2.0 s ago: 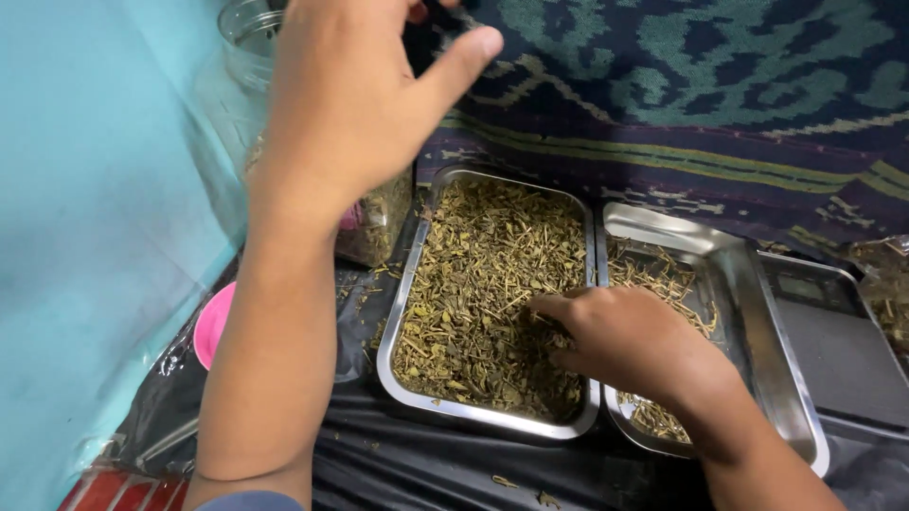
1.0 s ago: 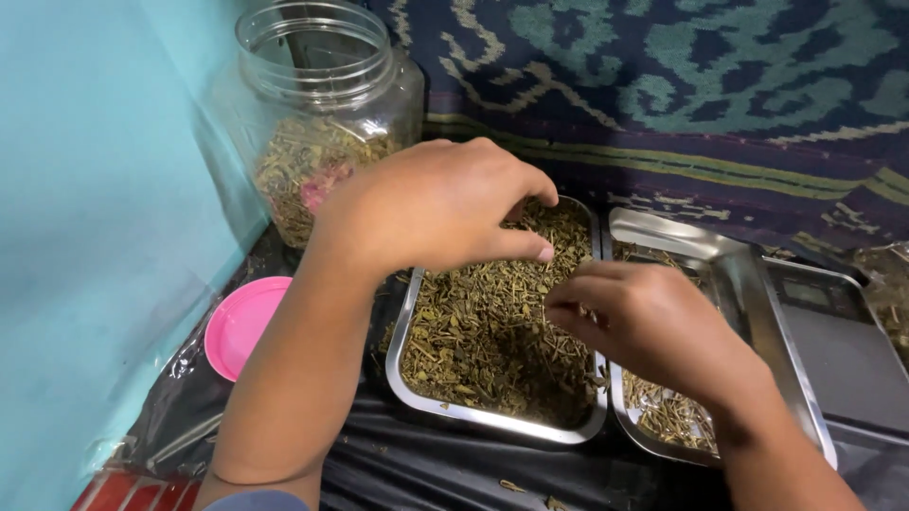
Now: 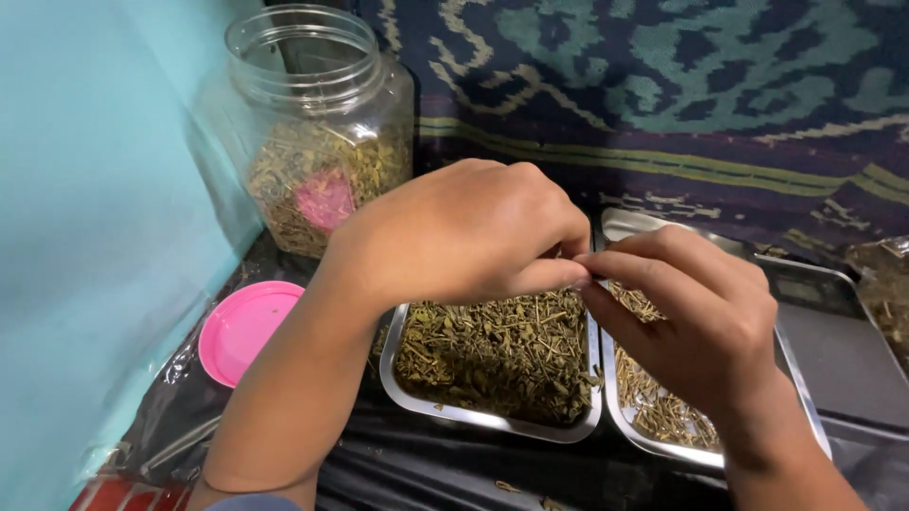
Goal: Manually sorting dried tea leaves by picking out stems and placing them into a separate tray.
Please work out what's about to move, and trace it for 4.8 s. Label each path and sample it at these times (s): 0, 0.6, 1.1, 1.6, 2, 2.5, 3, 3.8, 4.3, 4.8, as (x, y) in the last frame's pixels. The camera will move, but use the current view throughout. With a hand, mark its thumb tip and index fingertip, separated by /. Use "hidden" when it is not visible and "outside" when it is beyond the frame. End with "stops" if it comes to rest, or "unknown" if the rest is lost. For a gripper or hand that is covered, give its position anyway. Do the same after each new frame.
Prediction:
left hand: (583, 279)/(558, 273) (327, 27)/(327, 24) (479, 49)/(463, 23) (568, 232)/(563, 195) (573, 277)/(557, 271) (533, 256)/(522, 260) (515, 240)/(564, 202) (528, 256)/(560, 194) (533, 252)/(543, 235) (544, 256)/(534, 245)
right hand: (577, 280)/(590, 265) (532, 377)/(501, 333) (522, 353)/(540, 351) (561, 282)/(566, 278) (583, 256)/(592, 255) (544, 308)/(564, 324) (501, 367)/(463, 337) (530, 313)/(548, 329) (559, 277)/(549, 251) (579, 270)/(555, 231)

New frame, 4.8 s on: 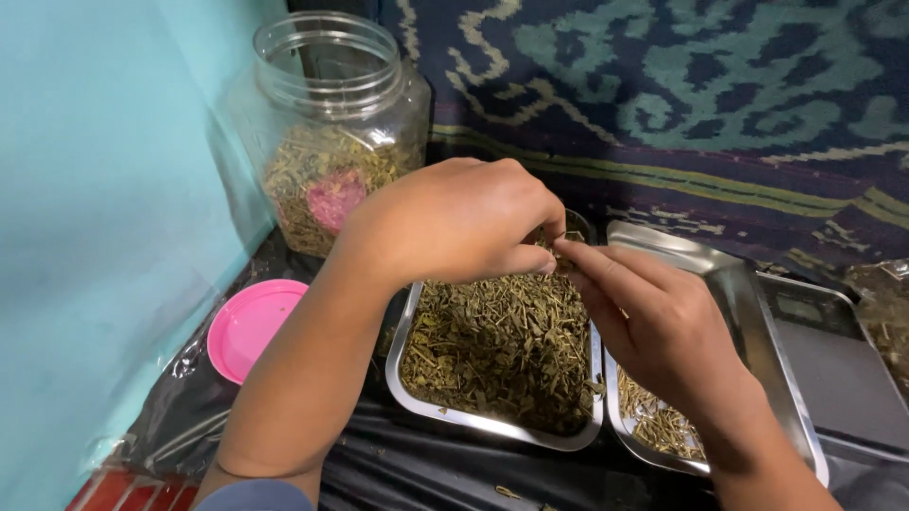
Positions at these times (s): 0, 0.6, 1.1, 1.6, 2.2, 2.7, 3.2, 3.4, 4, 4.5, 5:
yellow-green dried tea leaf: (557, 248) (573, 216) (434, 37) hidden hidden hidden hidden hidden hidden hidden hidden
left hand: (550, 265)/(540, 254) (534, 197)/(535, 222) (393, 50)/(389, 81) (385, 0)/(337, 54) (517, 89)/(492, 95) (567, 209)/(559, 174) (563, 251)/(566, 205) (564, 254)/(566, 208) (566, 269)/(572, 219) (562, 272)/(573, 226) (559, 268)/(572, 271)
right hand: (584, 280)/(562, 241) (588, 278)/(597, 235) (568, 298)/(577, 275) (548, 315)/(558, 291) (547, 364)/(542, 356) (545, 307)/(543, 293) (549, 301)/(552, 288) (543, 304)/(548, 291) (541, 310)/(545, 297) (552, 303)/(565, 290) (593, 275)/(599, 266)

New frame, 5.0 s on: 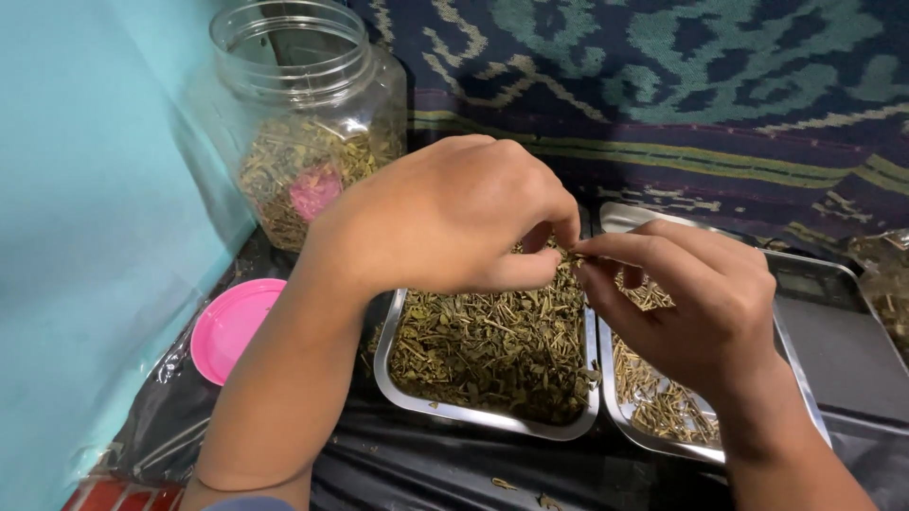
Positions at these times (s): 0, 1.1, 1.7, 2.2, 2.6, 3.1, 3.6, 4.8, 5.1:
left hand: (543, 256)/(558, 258) (562, 258)/(532, 263) (565, 271)/(535, 265) (559, 268)/(529, 268) (540, 264)/(520, 271) (542, 264)/(515, 275) (534, 265)/(512, 276) (567, 267)/(539, 265) (570, 263)/(546, 262)
right hand: (579, 261)/(585, 252) (551, 280)/(571, 272) (557, 271)/(573, 267) (547, 279)/(566, 272) (541, 281)/(558, 279) (539, 279)/(556, 281) (537, 279)/(553, 282) (556, 272)/(577, 269) (561, 271)/(580, 264)

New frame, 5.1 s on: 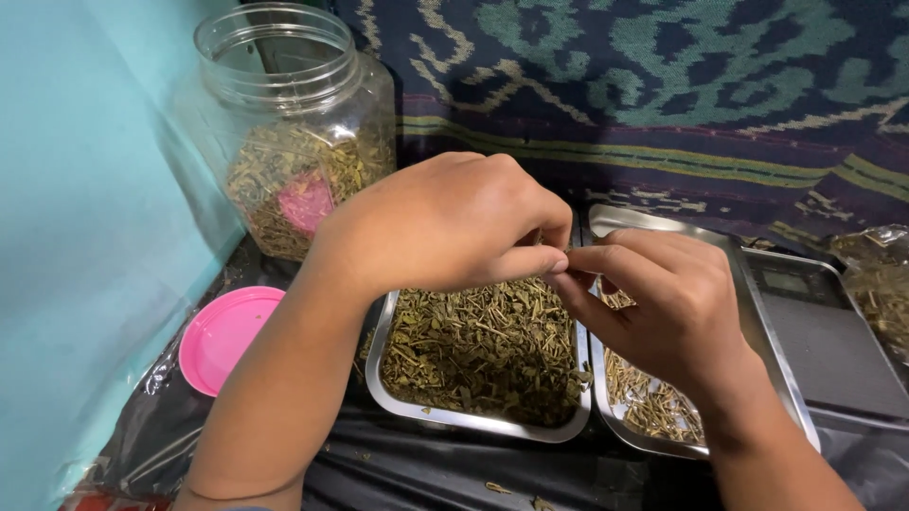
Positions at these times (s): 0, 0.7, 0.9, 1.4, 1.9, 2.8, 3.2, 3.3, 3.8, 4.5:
small dried tea sprig: hidden (565, 262) (562, 263) (564, 261) (566, 264) (589, 257) (590, 263) (588, 261) (603, 262) (600, 257)
left hand: (559, 266)/(536, 266) (556, 260)/(540, 266) (549, 256)/(534, 272) (554, 257)/(551, 269) (557, 266)/(542, 270) (573, 282)/(559, 261) (573, 261)/(558, 265) (560, 254)/(549, 267) (555, 256)/(551, 260) (547, 256)/(540, 262)
right hand: (550, 274)/(569, 267) (550, 274)/(571, 268) (552, 274)/(571, 265) (555, 272)/(581, 264) (561, 276)/(584, 267) (596, 267)/(625, 263) stops

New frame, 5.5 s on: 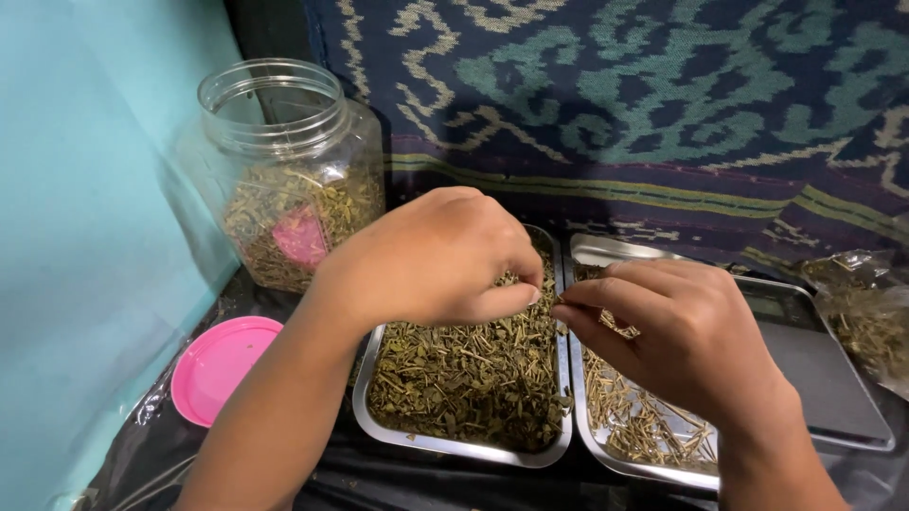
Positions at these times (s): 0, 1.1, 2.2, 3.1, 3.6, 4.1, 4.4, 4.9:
left hand: (528, 282)/(517, 298) (519, 301)/(519, 256) (527, 296)/(528, 247) (521, 310)/(503, 299) (533, 305)/(506, 308) (541, 294)/(509, 293) (538, 289)/(506, 295) (547, 282)/(505, 308)
right hand: (560, 314)/(576, 306) (619, 322)/(618, 315) (542, 374)/(527, 321) (524, 315)/(531, 309) (539, 294)/(539, 279) (544, 292)/(548, 281) (534, 302)/(544, 282) (543, 293)/(557, 285)

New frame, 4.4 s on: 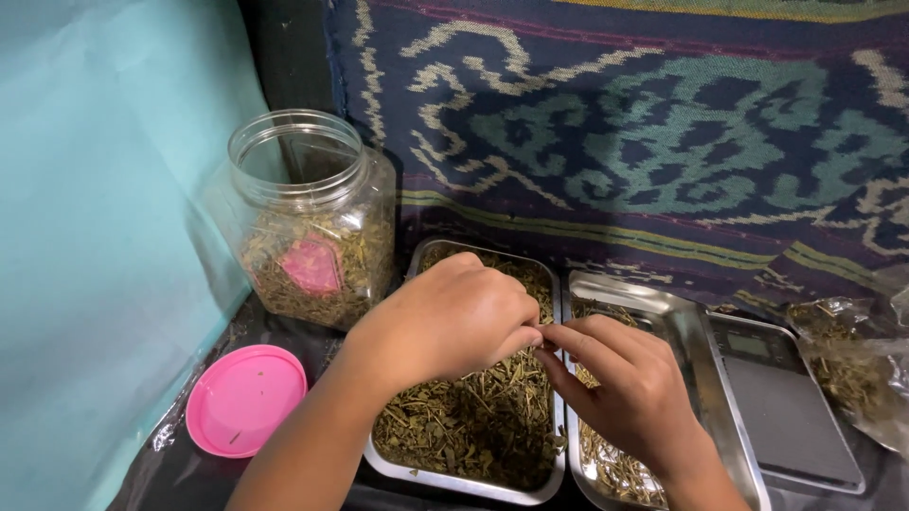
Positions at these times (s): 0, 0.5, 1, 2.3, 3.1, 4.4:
left hand: (539, 339)/(508, 340) (548, 333)/(506, 353) (521, 339)/(509, 321) (499, 329)/(505, 280) (529, 345)/(520, 323) (541, 339)/(543, 333)
right hand: (535, 353)/(545, 335) (544, 344)/(557, 338) (660, 330)/(658, 322) (492, 428)/(479, 368) (540, 355)/(551, 344) (554, 347)/(563, 340)

